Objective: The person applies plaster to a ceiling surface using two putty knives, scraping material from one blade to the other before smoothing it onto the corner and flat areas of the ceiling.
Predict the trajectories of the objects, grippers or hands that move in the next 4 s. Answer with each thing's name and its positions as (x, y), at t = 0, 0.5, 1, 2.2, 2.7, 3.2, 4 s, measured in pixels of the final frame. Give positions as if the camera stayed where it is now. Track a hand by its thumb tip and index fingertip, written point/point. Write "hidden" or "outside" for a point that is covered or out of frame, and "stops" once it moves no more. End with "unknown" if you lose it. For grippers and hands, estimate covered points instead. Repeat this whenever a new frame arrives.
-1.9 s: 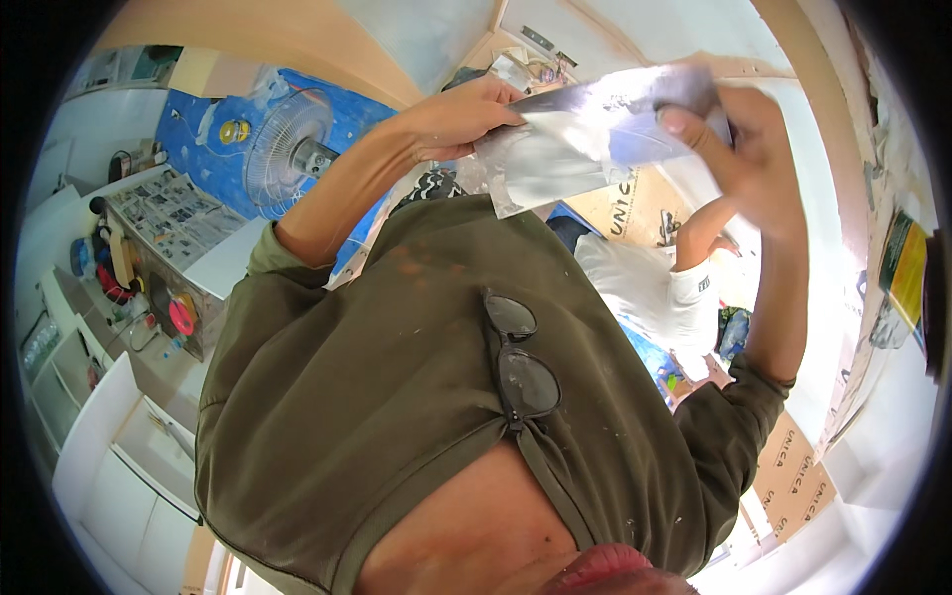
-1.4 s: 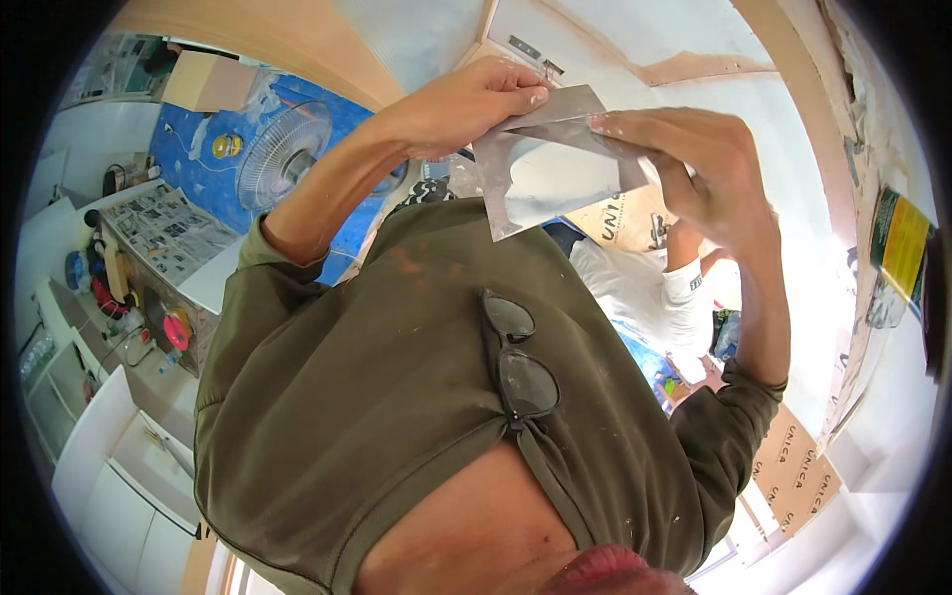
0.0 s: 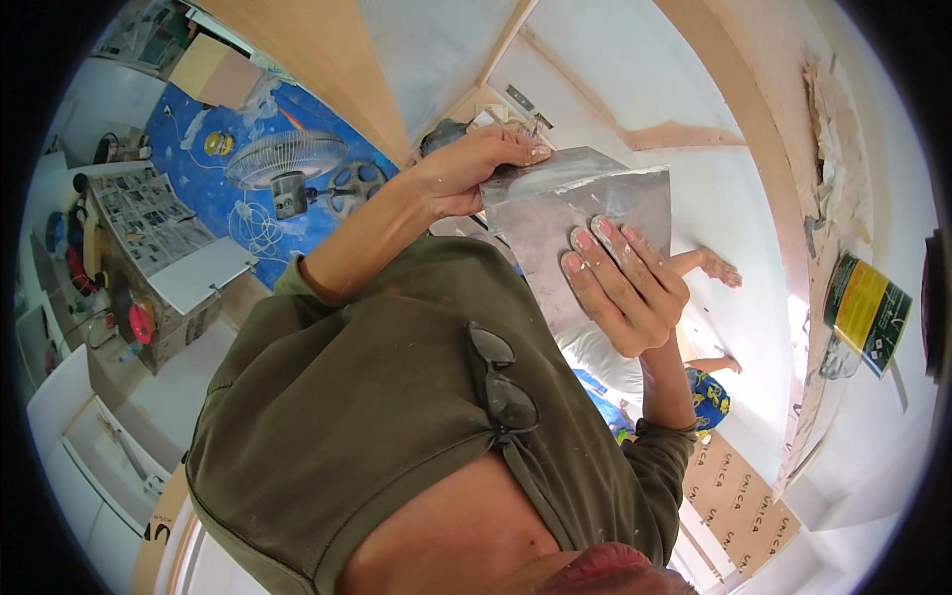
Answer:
metal putty scraper: (562, 164) (544, 155) (501, 210) (438, 203) (427, 136) (429, 131) (421, 134)
metal putty scraper: hidden (629, 251) (565, 208) hidden hidden hidden hidden
left hand: (547, 151)/(555, 169) (523, 120)/(535, 134) (532, 169)/(533, 183) (434, 199)/(452, 204) (417, 125)/(439, 136) (411, 139)/(438, 144) (407, 141)/(431, 147)

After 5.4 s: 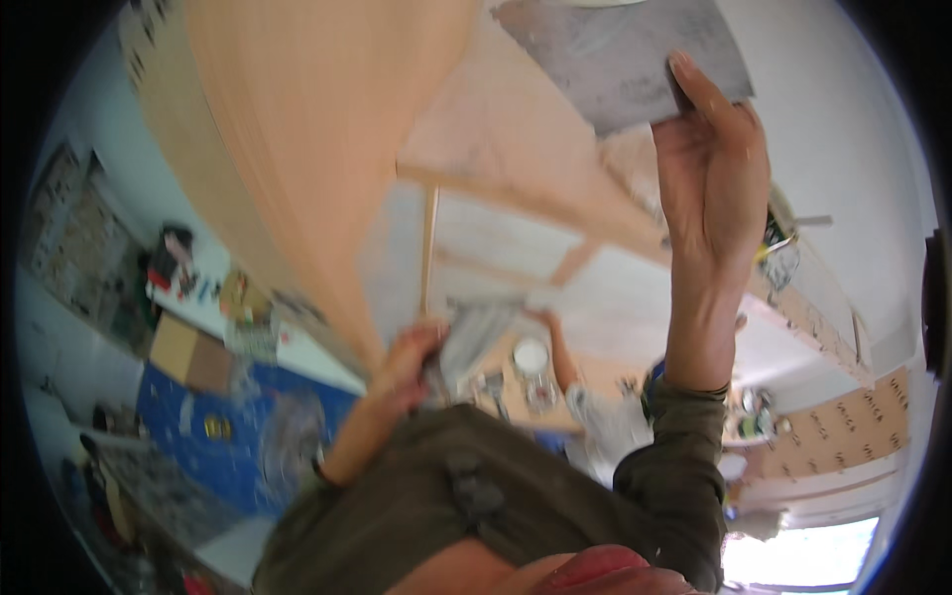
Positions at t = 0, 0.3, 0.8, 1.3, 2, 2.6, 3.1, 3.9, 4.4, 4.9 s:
metal putty scraper: (473, 336) (510, 321) (524, 313) (507, 374) (472, 444) (459, 410) (493, 383) (490, 371) (494, 386) (495, 398)
metal putty scraper: (632, 59) (579, 247) (571, 339) (531, 352) (506, 403) (660, 185) (786, 41) (790, 12) (821, 30) hidden
left hand: (444, 328)/(455, 330) (475, 304)/(495, 308) (493, 314)/(512, 309) (479, 340)/(485, 349) (488, 427)/(490, 430) (452, 402)/(466, 406) (489, 373)/(501, 374) (482, 373)/(492, 371) (492, 387)/(505, 385) (494, 392)/(503, 392)
right hand: (700, 65)/(693, 37) (592, 294)/(588, 267) (576, 368)/(571, 363) (566, 328)/(553, 322) (507, 383)/(501, 371) (700, 179)/(681, 155) (804, 61)/(806, 58) (807, 30)/(806, 26) (839, 48)/(839, 44) unknown

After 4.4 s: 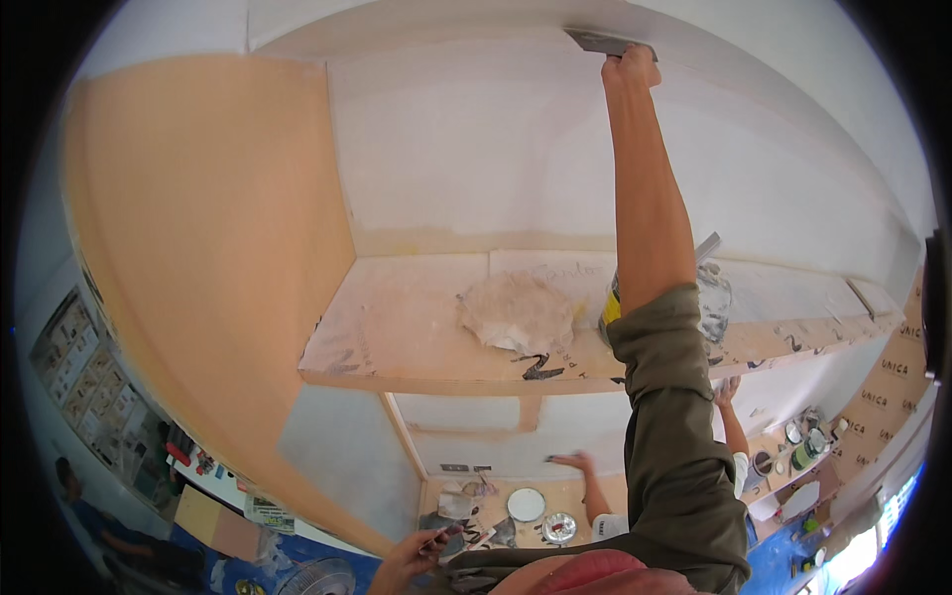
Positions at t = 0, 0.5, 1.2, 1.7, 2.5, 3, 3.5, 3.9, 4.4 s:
metal putty scraper: (443, 535) (439, 545) (448, 529) (455, 519) (411, 519) (394, 510) (401, 522) (391, 483) (390, 453)
metal putty scraper: (610, 43) (623, 31) (638, 82) (573, 76) (408, 71) (413, 54) (407, 36) (358, 246) (410, 458)
left hand: (439, 536)/(457, 533) (434, 539)/(448, 539) (438, 531)/(451, 529) (440, 516)/(453, 519) (390, 518)/(404, 519) (374, 508)/(387, 513) (379, 515)/(393, 521) (363, 474)/(377, 466) (379, 446)/(397, 441)
right hand: (633, 44)/(635, 39) (650, 37)/(659, 32) (668, 88)/(675, 77) (593, 77)/(593, 69) (420, 77)/(442, 67) (421, 61)/(442, 53) (410, 44)/(439, 35) (389, 234)/(386, 208) (427, 469)/(417, 460)

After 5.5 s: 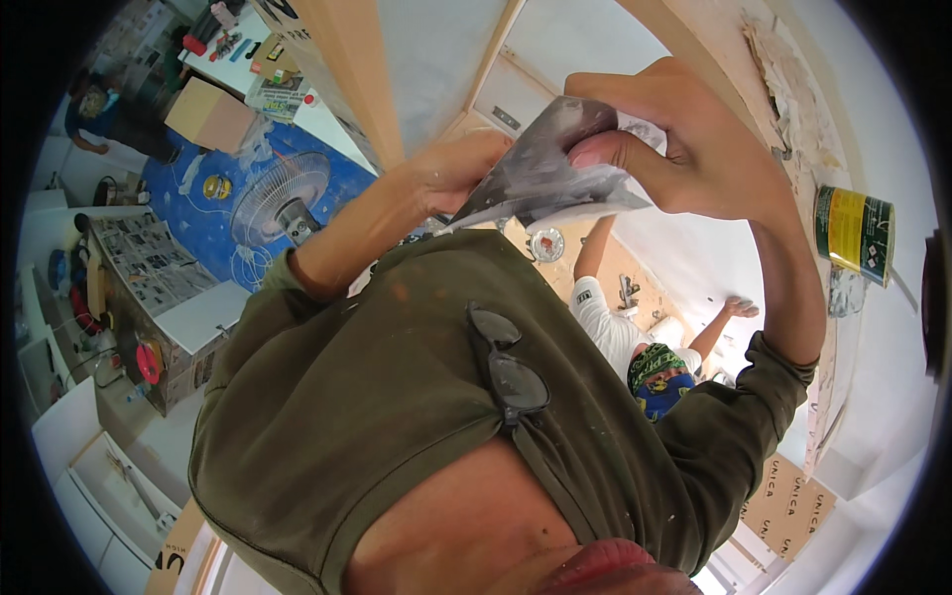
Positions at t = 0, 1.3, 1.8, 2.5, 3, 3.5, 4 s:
metal putty scraper: (513, 216) (510, 167) (509, 160) (506, 154) (502, 157) (507, 169) (497, 176)
left hand: (539, 154)/(561, 154) (487, 154)/(498, 163) (487, 144)/(494, 157) (482, 142)/(486, 154) (481, 143)/(488, 155) (486, 150)/(492, 164) (480, 156)/(490, 170)

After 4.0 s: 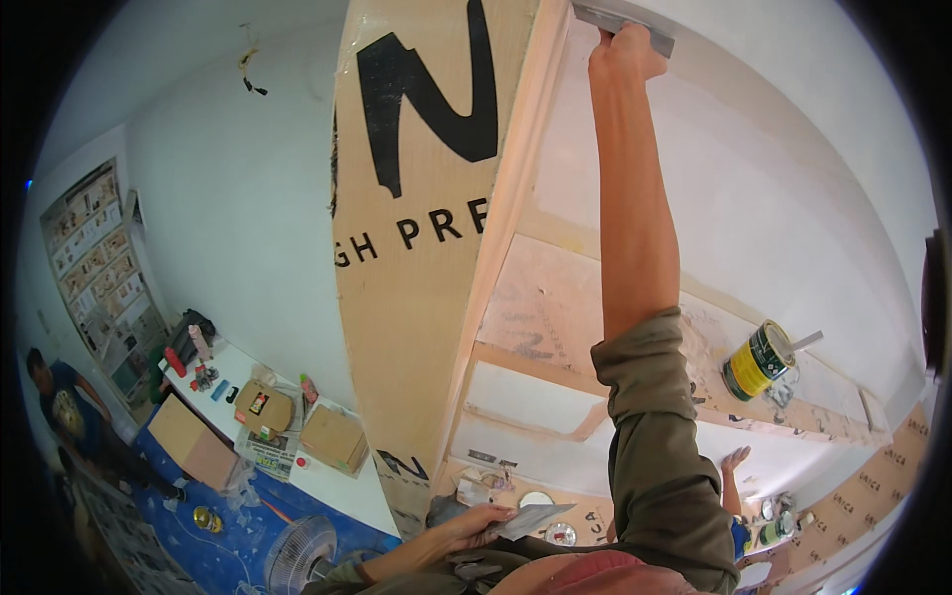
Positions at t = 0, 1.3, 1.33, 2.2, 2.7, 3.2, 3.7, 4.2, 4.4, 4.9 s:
metal putty scraper: (623, 24) (609, 54) (610, 54) (625, 43) (625, 58) (622, 70) (601, 46) (556, 12) (561, 11) (564, 19)
right hand: (627, 26)/(647, 24) (614, 54)/(622, 55) (615, 55)/(623, 56) (630, 44)/(641, 43) (631, 61)/(639, 59) (632, 70)/(639, 67) (614, 40)/(603, 33) (578, 13)/(571, 12) (585, 15)/(579, 10) (591, 19)/(581, 10)

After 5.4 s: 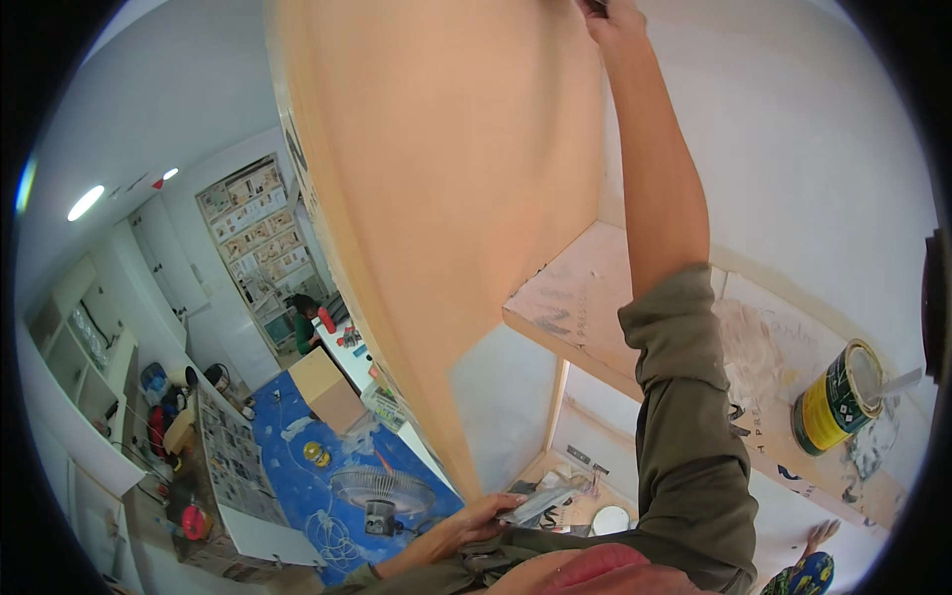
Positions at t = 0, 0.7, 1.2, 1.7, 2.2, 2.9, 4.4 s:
metal putty scraper: (597, 6) (584, 10) (748, 49) (563, 14) outside outside (661, 14)
right hand: outside (602, 5)/(594, 1) (757, 52)/(745, 41) (590, 14)/(587, 16) outside outside (671, 22)/(684, 20)

